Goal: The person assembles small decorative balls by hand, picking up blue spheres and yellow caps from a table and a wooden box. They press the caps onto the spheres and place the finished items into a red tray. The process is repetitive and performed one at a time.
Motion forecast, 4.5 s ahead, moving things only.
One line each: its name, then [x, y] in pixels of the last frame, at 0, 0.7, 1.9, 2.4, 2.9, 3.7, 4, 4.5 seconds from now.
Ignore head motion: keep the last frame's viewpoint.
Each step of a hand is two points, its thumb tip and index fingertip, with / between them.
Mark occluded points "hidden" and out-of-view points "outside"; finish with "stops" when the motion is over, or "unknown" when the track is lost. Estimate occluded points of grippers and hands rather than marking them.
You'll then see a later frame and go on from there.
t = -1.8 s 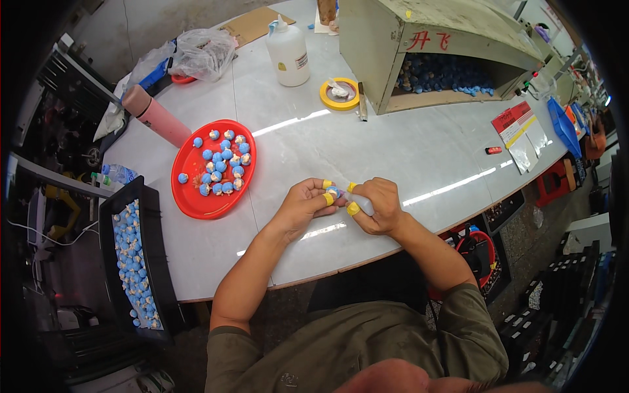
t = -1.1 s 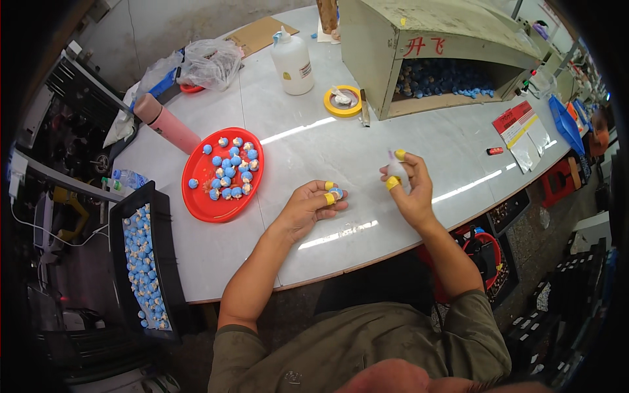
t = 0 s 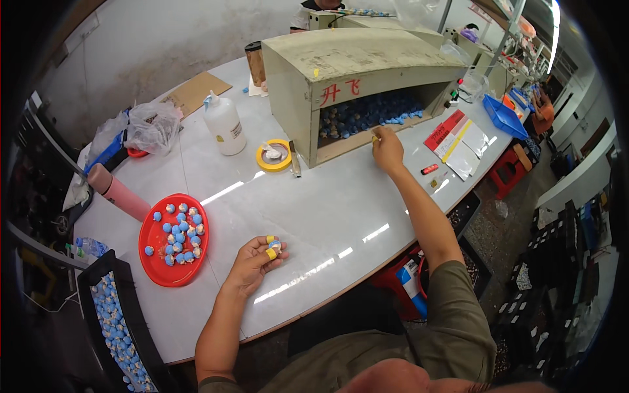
blue and white decorative ball: [275, 247] [263, 237] [272, 233] [272, 233] [273, 235] [280, 232] [278, 231] [280, 235]
small blue cap: hidden [280, 211] [273, 230] [273, 230] [275, 233] hidden hidden hidden
left hand: [275, 249]/[276, 241] [261, 238]/[260, 234] [267, 234]/[268, 229] [267, 235]/[269, 229] [268, 236]/[271, 230] [270, 231]/[275, 232] [270, 229]/[275, 232] [275, 231]/[278, 235]
right hand: [378, 142]/[379, 136] [284, 209]/[280, 204] [279, 233]/[273, 223] [279, 234]/[274, 223] [278, 235]/[275, 227] [277, 222]/[287, 233] stops

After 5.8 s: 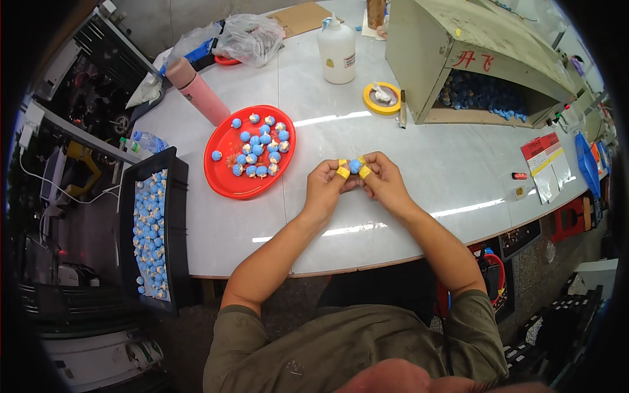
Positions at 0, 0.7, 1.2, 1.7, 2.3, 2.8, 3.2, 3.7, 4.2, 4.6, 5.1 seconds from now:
small translucent glue bottle: [520, 192] [520, 192] [520, 192] [520, 192] [520, 192] [520, 192] [520, 192] [518, 189] [405, 200] [400, 215] [396, 216]
blue and white decorative ball: [354, 167] [360, 177] [333, 151] hidden hidden hidden hidden hidden hidden hidden hidden
small blue cap: [355, 166] [361, 176] [334, 150] hidden hidden hidden hidden hidden hidden hidden hidden
blue and white decorative ball: hidden hidden hidden hidden hidden [381, 176] [351, 178] [355, 179] [365, 193] [372, 205] [370, 204]
left hand: [349, 165]/[350, 164] [356, 178]/[357, 174] [322, 157]/[330, 153] [294, 153]/[310, 148] [310, 157]/[324, 153] [358, 176]/[369, 175] [346, 177]/[354, 172] [352, 179]/[357, 173] [365, 194]/[368, 190] [370, 208]/[373, 200] [368, 205]/[371, 200]
right hand: [362, 169]/[360, 164] [370, 179]/[363, 172] [373, 165]/[366, 156] [419, 131]/[418, 124] [439, 111]/[442, 102] [385, 180]/[391, 170] [418, 186]/[431, 170] [511, 183]/[520, 185] [397, 202]/[403, 185] [391, 214]/[397, 205] [387, 215]/[393, 206]

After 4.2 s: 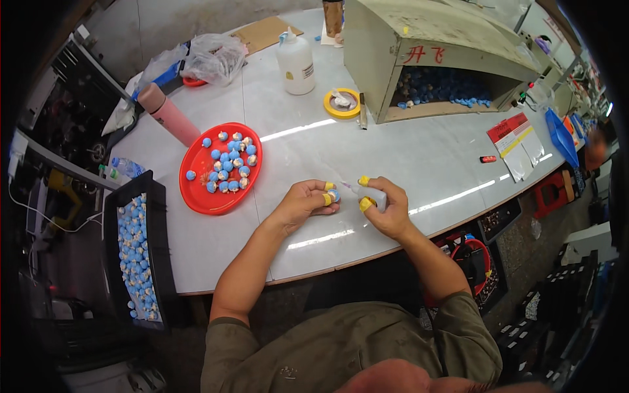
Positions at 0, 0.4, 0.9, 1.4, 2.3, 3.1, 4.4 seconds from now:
small translucent glue bottle: [371, 196] [367, 211] [364, 212] [361, 218] [364, 217] [455, 174] [486, 172]
blue and white decorative ball: [333, 196] [341, 206] [340, 205] [336, 201] [337, 202] [331, 193] [328, 192]
left hand: [333, 196]/[336, 192] [339, 208]/[342, 201] [337, 207]/[340, 201] [337, 201]/[338, 198] [337, 201]/[339, 200] [331, 193]/[332, 188] [328, 194]/[329, 187]
right hand: [364, 199]/[367, 183] [359, 211]/[364, 202] [356, 213]/[359, 204] [353, 217]/[357, 209] [355, 215]/[359, 207] [447, 175]/[452, 166] [403, 112]/[403, 105]

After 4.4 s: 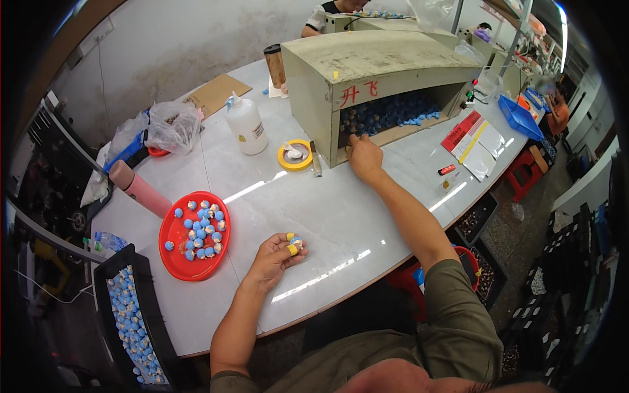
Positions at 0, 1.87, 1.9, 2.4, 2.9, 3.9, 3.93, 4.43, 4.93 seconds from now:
left hand: [296, 245]/[297, 239] [290, 234]/[293, 229] [290, 235]/[293, 229] [291, 235]/[295, 228] [292, 237]/[294, 230] [285, 232]/[291, 237] [285, 233]/[291, 237] [293, 234]/[297, 236] [301, 222]/[303, 227]
right hand: [355, 150]/[354, 143] [306, 233]/[297, 225] [306, 233]/[297, 226] [306, 232]/[300, 222] [307, 233]/[301, 225] [295, 231]/[301, 235] [295, 231]/[302, 236] [303, 230]/[305, 234] [306, 220]/[311, 228]

